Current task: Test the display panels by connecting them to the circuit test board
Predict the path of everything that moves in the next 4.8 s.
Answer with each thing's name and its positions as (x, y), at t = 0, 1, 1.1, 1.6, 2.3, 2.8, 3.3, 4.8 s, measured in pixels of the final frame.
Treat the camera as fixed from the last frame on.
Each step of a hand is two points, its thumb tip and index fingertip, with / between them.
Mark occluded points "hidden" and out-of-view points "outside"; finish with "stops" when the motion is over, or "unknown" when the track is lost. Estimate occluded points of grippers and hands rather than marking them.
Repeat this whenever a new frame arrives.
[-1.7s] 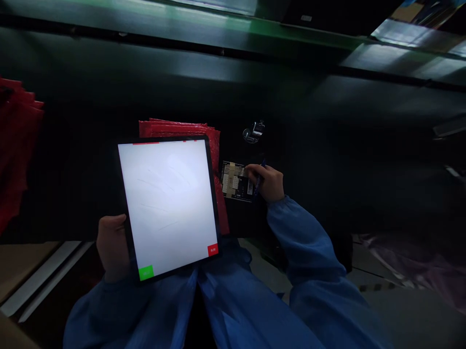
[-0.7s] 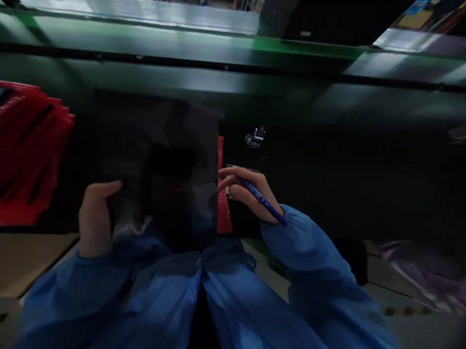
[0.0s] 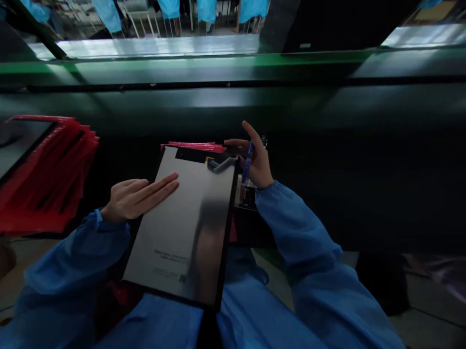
display panel with black ribbon cable: (186, 223) (193, 192) (193, 192) (193, 192) (194, 194) (169, 193) (122, 194) (122, 189)
red bubble-wrap sleeve: (197, 148) (197, 148) (197, 148) (197, 148) (194, 195) (172, 197) (124, 196) (124, 188)
blue pen: (248, 162) (240, 188) (240, 189) (256, 180) (247, 183) (252, 183) (251, 180) (231, 190)
orange flex cable: hidden (220, 182) (219, 181) (225, 177) (220, 179) (224, 179) (221, 176) (195, 179)
left hand: (162, 185)/(163, 177) (212, 188)/(213, 188) (211, 188)/(210, 189) (162, 174)/(169, 182) (167, 180)/(167, 184) (149, 177)/(154, 183) (98, 180)/(92, 180) (189, 169)/(191, 175)
right hand: (231, 152)/(241, 122) (213, 191)/(226, 182) (212, 191)/(226, 183) (223, 173)/(240, 168) (218, 176)/(232, 171) (222, 173)/(235, 170) (226, 169)/(232, 163) (210, 175)/(209, 180)

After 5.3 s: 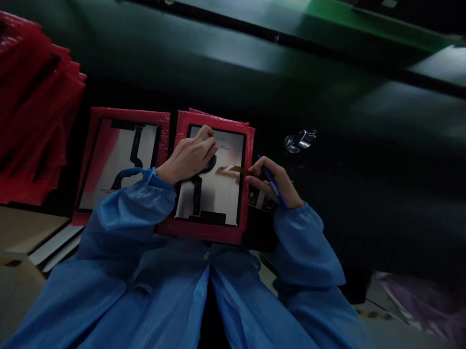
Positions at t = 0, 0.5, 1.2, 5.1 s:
blue pen: (272, 182) (281, 182) (275, 192) (297, 194)
orange flex cable: (236, 170) (248, 160) (244, 172) hidden
left hand: (217, 147)/(213, 152) (225, 147)/(225, 175) (242, 172)/(230, 175) unknown
right hand: (243, 178)/(259, 176) (246, 168)/(244, 155) (240, 171)/(237, 179) (285, 180)/(280, 180)

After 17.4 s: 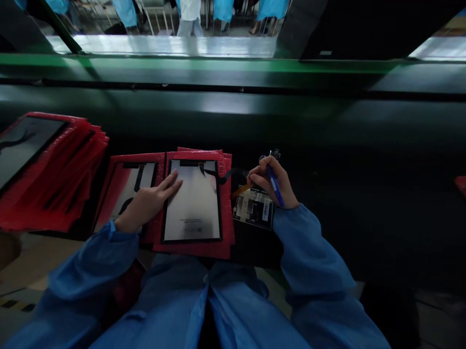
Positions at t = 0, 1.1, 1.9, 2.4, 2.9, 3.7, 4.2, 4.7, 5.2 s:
display panel with black ribbon cable: (192, 201) (194, 199) (179, 202) (122, 204) (123, 196) stops
red bubble-wrap sleeve: (193, 204) (193, 204) (182, 204) (130, 205) (126, 196) stops
blue pen: (274, 183) (236, 208) (245, 199) (242, 200) (245, 250) (213, 233) (242, 204) (239, 198) (240, 196)
orange flex cable: (242, 189) (219, 199) (228, 194) (224, 194) (214, 192) (214, 192) (213, 191) (231, 182) (222, 186)
left hand: (159, 190)/(180, 180) (208, 199)/(207, 201) (153, 195)/(152, 200) (98, 196)/(95, 197) (170, 184)/(168, 183) (194, 176)/(197, 176) (195, 173)/(198, 176) (201, 172)/(192, 190) (202, 181)/(194, 189)
right hand: (248, 176)/(261, 172) (220, 196)/(230, 196) (226, 190)/(237, 190) (224, 192)/(233, 192) (227, 213)/(217, 216) (188, 219)/(197, 229) (225, 186)/(224, 187) (215, 197)/(225, 188) (213, 188)/(216, 189)

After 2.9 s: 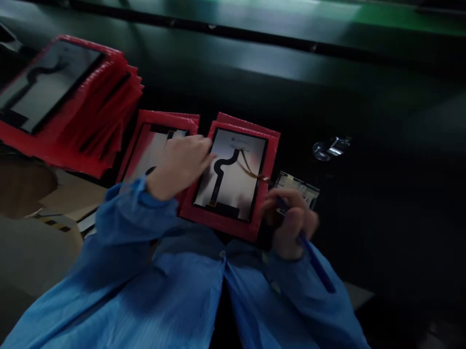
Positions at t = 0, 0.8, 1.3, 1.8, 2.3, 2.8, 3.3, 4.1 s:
blue pen: (307, 248) (249, 215) (294, 193) (292, 185) (299, 183) (295, 188) stops
orange flex cable: (251, 171) (251, 171) (249, 170) (274, 164) (265, 166) (258, 173) stops
left hand: (211, 152)/(206, 150) (233, 148)/(236, 149) (236, 145)/(235, 150) (247, 145)/(230, 164) (252, 155)/(239, 163) (259, 169)/(253, 176) (259, 167)/(254, 176) (260, 172)/(255, 180)
right hand: (292, 201)/(265, 199) (221, 194)/(230, 206) (276, 168)/(272, 169) (260, 178)/(272, 170) (265, 167)/(264, 169) (262, 168)/(258, 176) stops

